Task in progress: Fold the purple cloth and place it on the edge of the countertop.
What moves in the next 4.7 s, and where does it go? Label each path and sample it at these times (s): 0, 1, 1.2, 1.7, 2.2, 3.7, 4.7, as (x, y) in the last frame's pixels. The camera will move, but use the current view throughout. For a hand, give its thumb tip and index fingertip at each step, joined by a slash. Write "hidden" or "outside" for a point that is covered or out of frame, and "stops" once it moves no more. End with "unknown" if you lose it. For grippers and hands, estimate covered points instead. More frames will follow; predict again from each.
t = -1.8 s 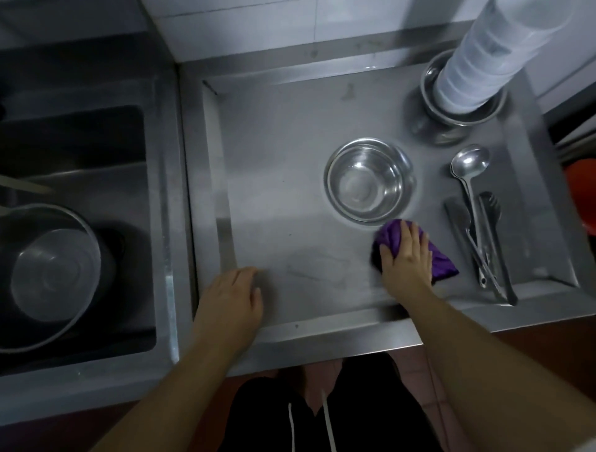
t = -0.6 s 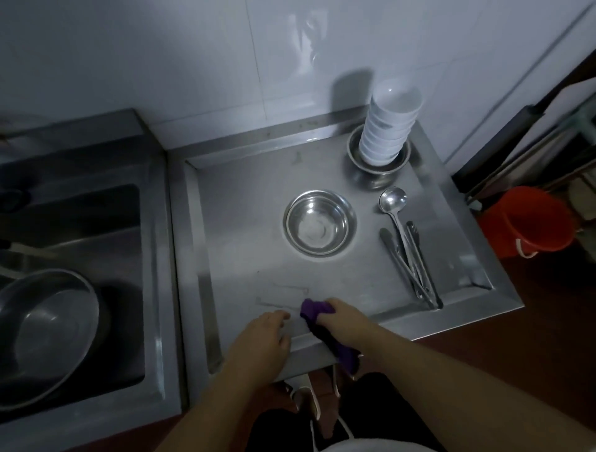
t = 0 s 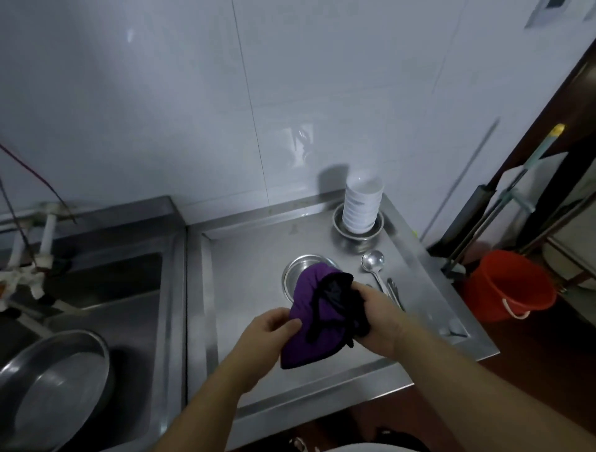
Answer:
purple cloth: (321, 315) (425, 256) (412, 226) (402, 152) (380, 116) (409, 232) (494, 294)
left hand: (298, 319)/(307, 316) (372, 247)/(371, 223) (346, 219)/(336, 222) (256, 78)/(230, 139) (195, 92)/(189, 104) (295, 216)/(278, 228) (427, 294)/(422, 296)
right hand: (341, 284)/(320, 291) (461, 242)/(480, 235) (466, 203)/(486, 185) (510, 45)/(522, 35) (529, 12)/(540, 11) (533, 165)/(531, 178) (554, 248)/(568, 252)

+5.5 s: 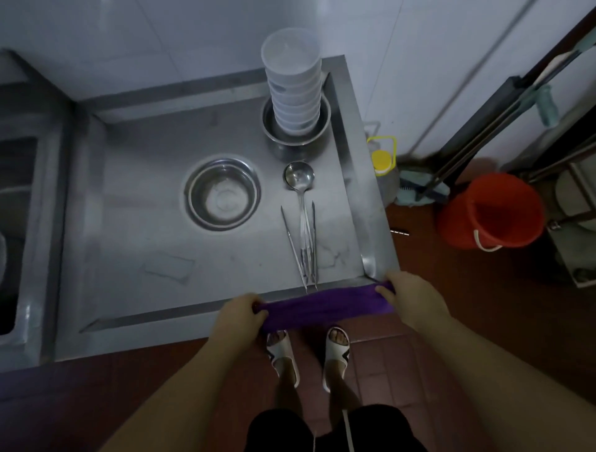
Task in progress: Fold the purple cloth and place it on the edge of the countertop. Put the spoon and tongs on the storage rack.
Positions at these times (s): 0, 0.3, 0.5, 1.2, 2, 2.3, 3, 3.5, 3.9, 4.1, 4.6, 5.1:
metal tongs: (302, 246) (302, 246) (302, 246) (302, 246) (302, 246) (303, 229) (292, 234) (253, 248) (239, 252) (232, 253) (202, 247) (137, 279)
large steel serving spoon: (302, 210) (302, 210) (302, 210) (302, 210) (302, 210) (302, 210) (302, 210) (300, 210) (305, 209) (303, 206) (278, 218) (203, 213)
left hand: (264, 310)/(264, 309) (260, 299)/(262, 296) (263, 317)/(268, 313) (259, 297)/(259, 292) (274, 275)/(266, 261) (321, 254)/(292, 251) (302, 250)/(281, 244) (248, 268)/(235, 256) (224, 272)/(212, 258) (213, 274)/(203, 260) (174, 277)/(162, 266) (118, 327)/(108, 326)
right hand: (378, 289)/(386, 291) (374, 280)/(383, 282) (380, 295)/(385, 296) (369, 270)/(379, 267) (322, 251)/(325, 253) (342, 252)/(338, 256) (342, 249)/(340, 252) (296, 234)/(313, 234) (311, 229)/(320, 224) (309, 222)/(314, 221) (292, 237)/(297, 239) (235, 221)/(236, 234)

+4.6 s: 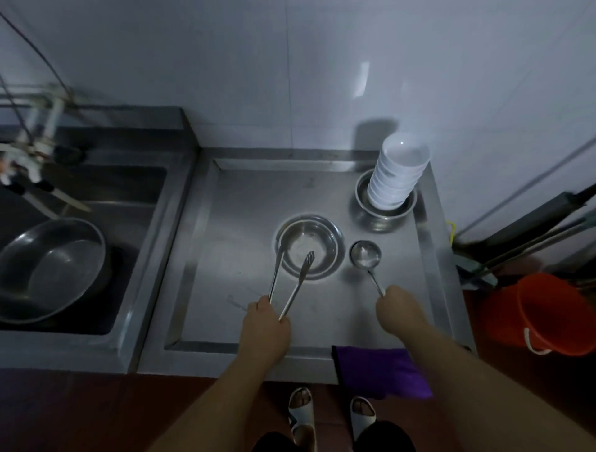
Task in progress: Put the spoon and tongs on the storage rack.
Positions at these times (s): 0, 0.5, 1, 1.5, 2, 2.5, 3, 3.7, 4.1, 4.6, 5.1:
metal tongs: (286, 291) (251, 326) outside hidden hidden hidden hidden hidden hidden hidden hidden
large steel serving spoon: (375, 281) (333, 265) (251, 401) outside hidden hidden hidden hidden hidden hidden hidden
left hand: (282, 316)/(269, 303) (261, 354)/(246, 351) outside unknown
right hand: (388, 301)/(389, 304) (361, 279)/(361, 290) (291, 392)/(302, 414) outside unknown

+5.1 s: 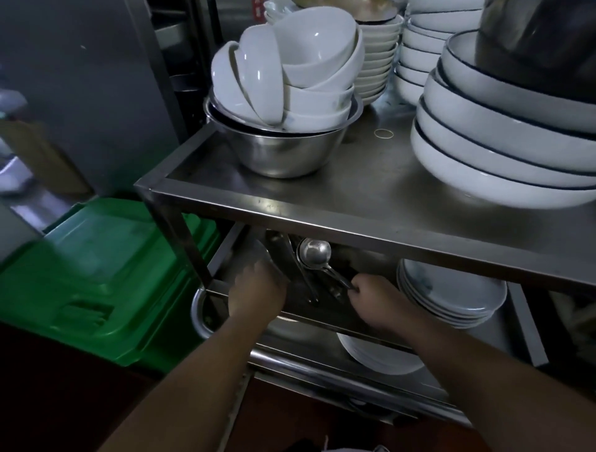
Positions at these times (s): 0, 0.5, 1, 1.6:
large steel serving spoon: (340, 278) (318, 274) (319, 279) (324, 282)
left hand: (282, 276)/(260, 271) (258, 298)/(245, 286) (262, 299)/(254, 283) (312, 306)/(310, 288)
right hand: (350, 289)/(355, 297) (333, 283)/(338, 290) (336, 292)/(337, 284) (348, 303)/(352, 299)

